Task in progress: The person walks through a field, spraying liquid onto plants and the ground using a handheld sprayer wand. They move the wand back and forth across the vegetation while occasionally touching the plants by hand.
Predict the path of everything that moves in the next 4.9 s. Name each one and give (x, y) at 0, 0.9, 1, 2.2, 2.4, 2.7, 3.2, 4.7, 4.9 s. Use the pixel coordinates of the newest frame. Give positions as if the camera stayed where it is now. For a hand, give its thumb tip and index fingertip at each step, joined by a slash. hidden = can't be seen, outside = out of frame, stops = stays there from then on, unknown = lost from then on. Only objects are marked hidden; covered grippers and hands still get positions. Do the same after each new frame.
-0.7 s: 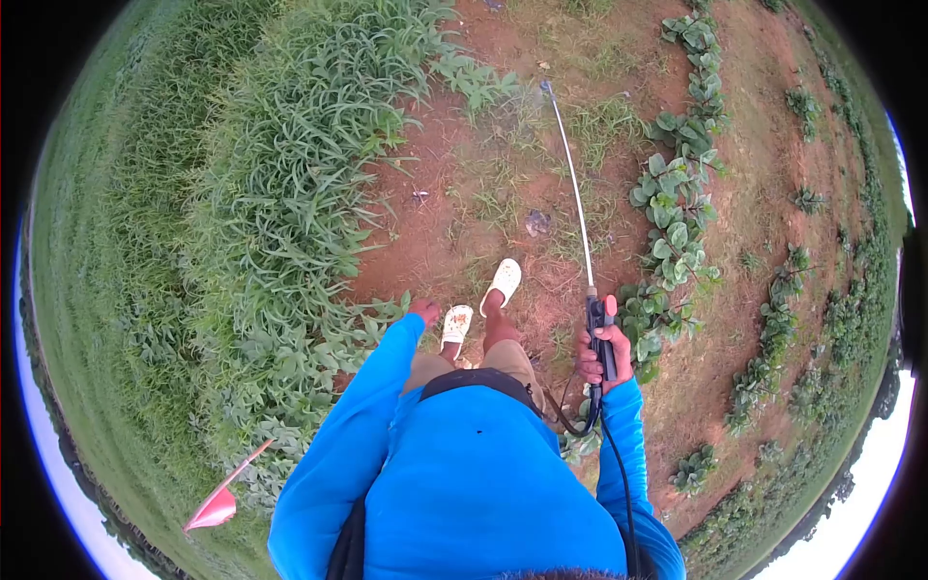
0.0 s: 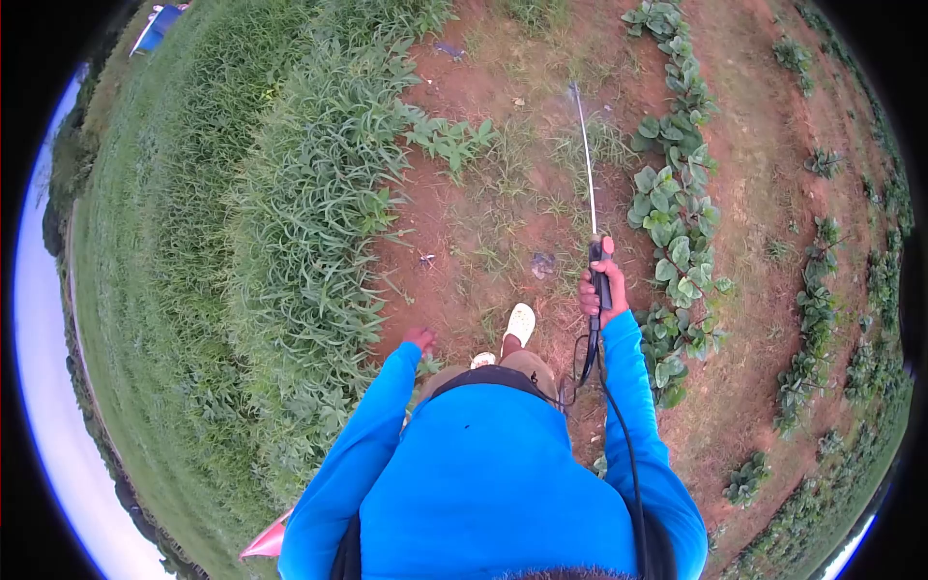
sprayer wand with black handle: (593, 220) (440, 93) (464, 64) outside outside outside outside outside outside
left hand: (433, 331)/(436, 336) (444, 261)/(446, 271) (450, 243)/(450, 251) (456, 129)/(458, 137) (469, 86)/(470, 94) (489, 35)/(491, 42) (468, 53)/(469, 61) outside/(482, 3) (481, 7)/(483, 10)
right hand: (598, 264)/(592, 279) (484, 137)/(484, 152) (494, 107)/(499, 121) outside/(543, 6) outside outside outside outside outside

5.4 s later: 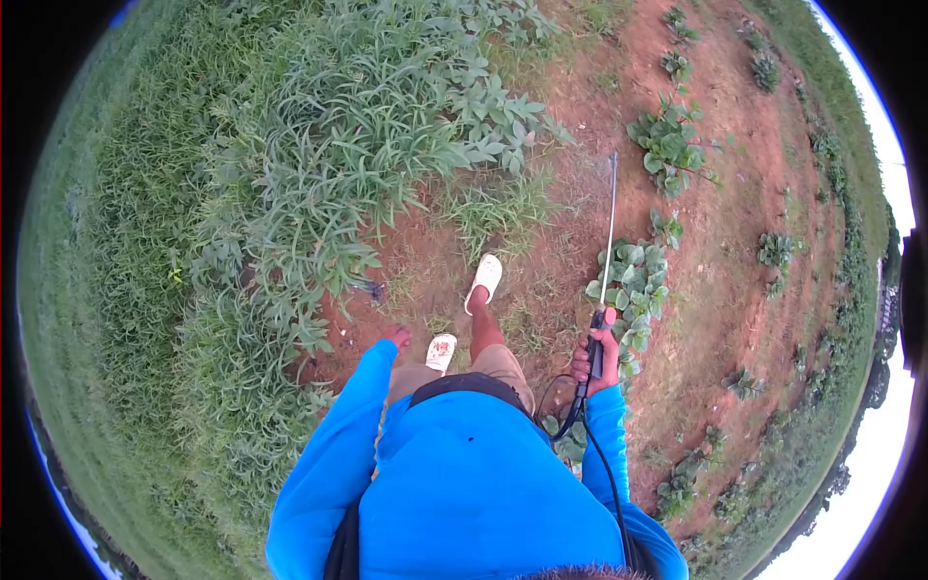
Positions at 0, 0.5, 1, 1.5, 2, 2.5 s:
sprayer wand with black handle: (603, 289) (586, 167) (489, 68) (565, 51) (633, 74) (616, 48)
left hand: (410, 331)/(409, 336) (456, 242)/(455, 249) (441, 221)/(441, 229) (444, 210)/(444, 218) (444, 145)/(443, 152) (448, 144)/(448, 149)
right hand: (595, 332)/(588, 345) (615, 227)/(608, 240) (551, 129)/(553, 142) (603, 97)/(602, 111) (654, 99)/(647, 108) (630, 67)/(623, 73)

